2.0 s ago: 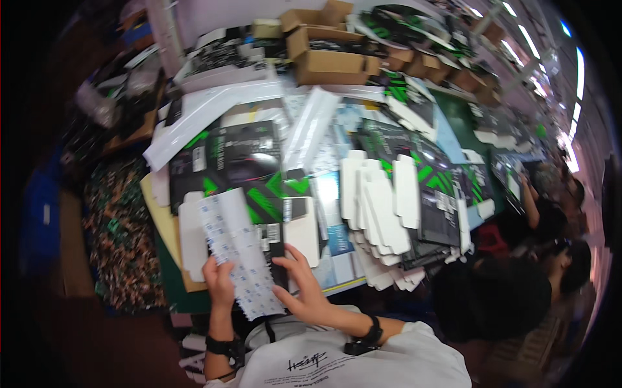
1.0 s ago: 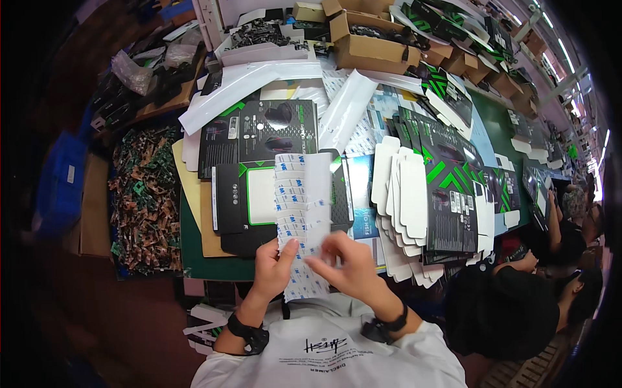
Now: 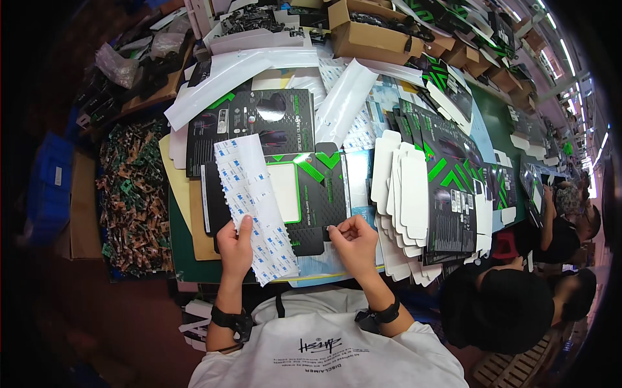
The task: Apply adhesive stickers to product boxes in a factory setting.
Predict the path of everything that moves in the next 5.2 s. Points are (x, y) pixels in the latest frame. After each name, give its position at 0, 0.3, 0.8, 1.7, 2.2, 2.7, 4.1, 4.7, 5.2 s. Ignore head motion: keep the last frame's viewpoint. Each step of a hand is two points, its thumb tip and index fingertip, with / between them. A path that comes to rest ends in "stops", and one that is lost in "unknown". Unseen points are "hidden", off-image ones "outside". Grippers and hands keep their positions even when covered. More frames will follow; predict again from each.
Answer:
white 3M sticker sheet: (256, 209) (256, 208) (263, 208) (228, 213) (208, 204) (208, 206) (213, 251) (214, 247) (195, 254)
flat black-and-green mouse box: (279, 160) (279, 160) (279, 160) (279, 160) (279, 160) (295, 146) (249, 207) (260, 218) (260, 218)
left hand: (247, 216)/(255, 215) (248, 216)/(256, 215) (256, 219)/(265, 218) (219, 217)/(230, 217) (202, 210)/(209, 213) (201, 210)/(209, 211) (206, 256)/(214, 259) (206, 255)/(214, 254) (189, 262)/(189, 255)
right hand: (332, 228)/(342, 232) (328, 228)/(341, 231) (314, 253)/(331, 253) (329, 181)/(338, 186) (325, 148)/(334, 152) (353, 147)/(362, 146) (320, 189)/(330, 189) (321, 208)/(328, 193) (310, 212)/(317, 186)

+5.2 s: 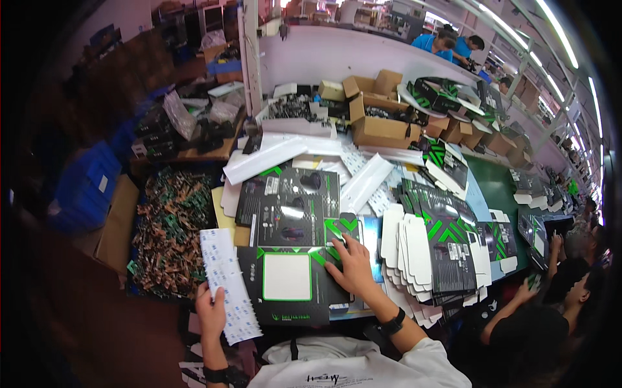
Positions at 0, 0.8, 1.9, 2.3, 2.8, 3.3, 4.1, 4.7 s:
white 3M sticker sheet: (227, 285) (309, 210) (309, 204) (310, 208) (323, 176) (298, 215) (294, 211) (292, 223)
left hand: (221, 289)/(221, 286) (302, 206)/(295, 214) (301, 205)/(297, 210) (302, 204)/(298, 213) (318, 171)/(318, 177) (286, 217)/(293, 222) (285, 213)/(293, 217) (290, 215)/(301, 219)
right hand: (329, 262)/(337, 242) outside outside outside/(238, 381) (425, 364)/(413, 354) (353, 265)/(344, 265) (295, 238)/(300, 233) (302, 243)/(298, 235)

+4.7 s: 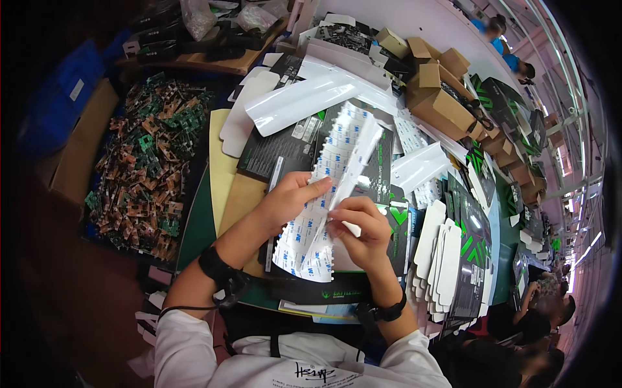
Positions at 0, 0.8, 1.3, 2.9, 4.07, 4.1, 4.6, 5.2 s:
white 3M sticker sheet: (327, 190) (326, 181) (327, 181) (356, 188) (365, 229) (365, 228) (335, 201) (337, 202)
left hand: (328, 178)/(340, 189) (319, 167)/(311, 175) (320, 167)/(311, 173) (337, 207)/(341, 214) (348, 232)/(353, 247) (346, 230)/(351, 245) (323, 205)/(315, 211) (326, 205)/(317, 211)
right hand: (334, 224)/(335, 214) (302, 297)/(304, 290) (298, 296)/(297, 286) (327, 238)/(342, 235) (353, 271)/(361, 267) (359, 271)/(367, 268) (368, 242)/(373, 232) (382, 220)/(396, 205)

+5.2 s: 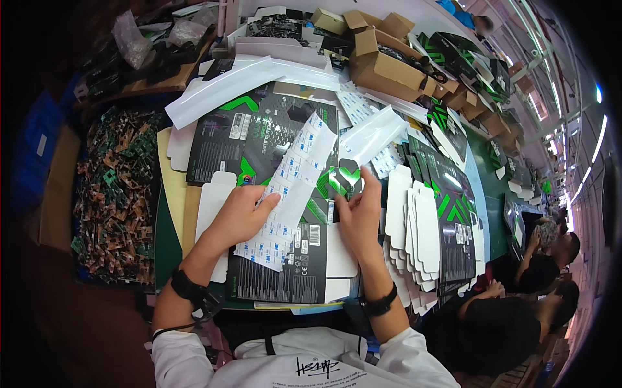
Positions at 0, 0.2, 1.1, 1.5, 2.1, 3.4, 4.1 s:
white 3M sticker sheet: (289, 192) (287, 192) (260, 151) (325, 181) (325, 187) (315, 193) (317, 197)
flat black-and-green mouse box: (287, 199) (287, 199) (470, 200) (447, 214) stops
left hand: (277, 197)/(273, 205) (277, 198)/(271, 205) (244, 188)/(246, 153) (307, 228)/(312, 225) (307, 240)/(315, 241) (297, 219)/(287, 226) (297, 223)/(287, 226)
right hand: (342, 200)/(353, 182) (338, 228)/(348, 208) (478, 252)/(492, 236) (362, 264)/(377, 258) (321, 256)/(329, 244) (359, 246)/(373, 250) (351, 242)/(365, 247)

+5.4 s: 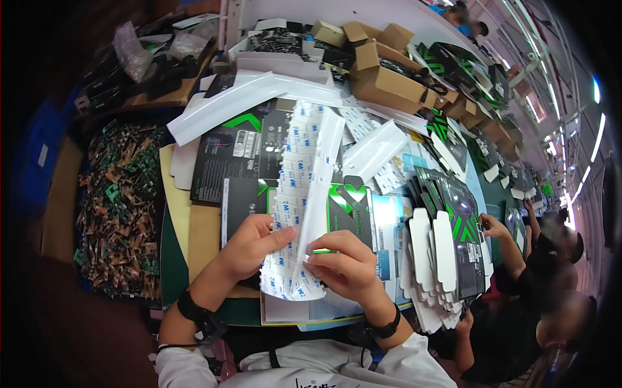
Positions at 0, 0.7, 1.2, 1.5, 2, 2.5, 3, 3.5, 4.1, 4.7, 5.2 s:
white 3M sticker sheet: (303, 202) (291, 194) (292, 192) (291, 193) (313, 187) (306, 195) (262, 165) (271, 169) (272, 168) (208, 136) (229, 113)
flat black-and-green mouse box: (294, 185) (294, 185) (294, 185) (294, 185) (294, 185) (294, 185) (294, 185) (294, 185) (294, 185) (298, 208) (287, 216)
left hand: (291, 229)/(304, 230) (279, 223)/(274, 225) (279, 222)/(275, 224) (279, 221)/(276, 224) (298, 230)/(303, 228) (298, 227)/(307, 230) (258, 185)/(256, 186) (264, 190)/(259, 194) (262, 191)/(259, 192) (200, 184)/(212, 154) (228, 189)/(242, 182)
right hand: (313, 262)/(317, 256) (348, 184)/(357, 183) (346, 184)/(355, 184) (375, 186)/(390, 185) (297, 258)/(318, 251) (312, 274)/(308, 262) (279, 282)/(283, 274) (266, 282)/(270, 272) (271, 250)/(277, 224) (346, 303)/(374, 257) (314, 349)/(309, 349)

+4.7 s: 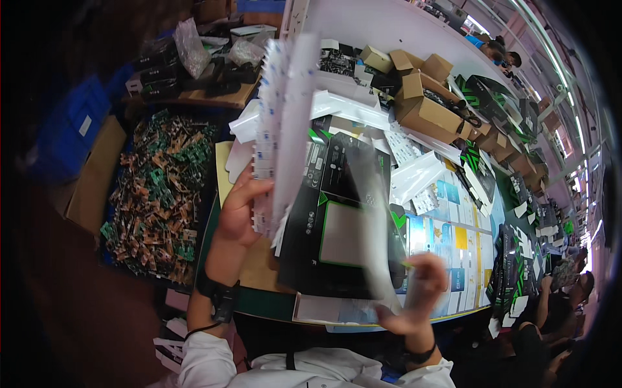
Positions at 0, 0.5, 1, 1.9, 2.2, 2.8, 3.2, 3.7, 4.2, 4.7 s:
white 3M sticker sheet: (282, 136) (305, 119) (384, 187) (350, 197) (349, 197) (343, 200) (342, 197) (337, 165) (347, 178) (358, 184)
flat black-and-green mouse box: (350, 213) (339, 219) (339, 219) (339, 219) (339, 219) (339, 219) (339, 219) (370, 240) (459, 238) (468, 240)
left hand: (269, 177)/(282, 153) (297, 185)/(307, 182) (360, 234)/(361, 235) (326, 223)/(327, 222) (324, 223)/(325, 222) (321, 223)/(325, 221) (317, 221)/(324, 218) (301, 207)/(312, 194) (317, 216)/(326, 208) (337, 228)/(343, 227)
right hand: (379, 306)/(411, 265) (341, 347)/(334, 348) (357, 250)/(365, 244) (371, 244)/(376, 240) (368, 244)/(373, 239) (358, 279)/(370, 254) (339, 282)/(369, 251) (359, 306)/(385, 269) (467, 267)/(487, 255) (336, 254)/(347, 252)

